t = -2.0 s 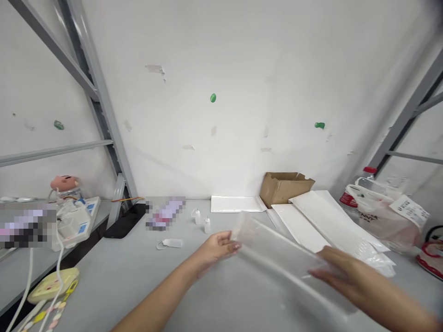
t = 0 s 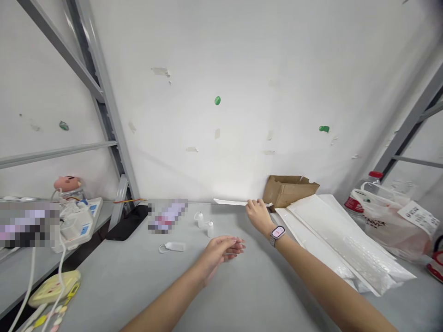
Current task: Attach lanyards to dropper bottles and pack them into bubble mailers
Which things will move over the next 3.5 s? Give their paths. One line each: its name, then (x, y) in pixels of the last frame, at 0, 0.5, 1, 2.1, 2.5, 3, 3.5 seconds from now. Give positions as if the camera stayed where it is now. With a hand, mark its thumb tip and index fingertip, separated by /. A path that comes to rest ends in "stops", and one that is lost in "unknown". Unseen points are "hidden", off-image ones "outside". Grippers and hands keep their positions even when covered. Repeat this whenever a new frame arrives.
white bubble mailer: (239, 202) (249, 277) (253, 288) (230, 279) (226, 280) (243, 276) (230, 283)
small white dropper bottle: (210, 230) (210, 230) (210, 230) (254, 220) hidden hidden hidden
white tag with lanyard loop: (174, 246) (174, 246) (174, 246) (174, 246) (174, 246) (172, 247) (208, 218)
left hand: (237, 236)/(244, 242) (230, 229)/(246, 246) (250, 271)/(249, 263) (241, 253)/(238, 246) (232, 233)/(232, 244) (227, 238)/(232, 238) (230, 234)/(233, 243)
right hand: (245, 209)/(246, 207) (287, 270)/(271, 263) (227, 227)/(223, 218) (255, 209)/(252, 209) (244, 218)/(249, 231) (176, 256)/(177, 246) (215, 219)/(217, 220)

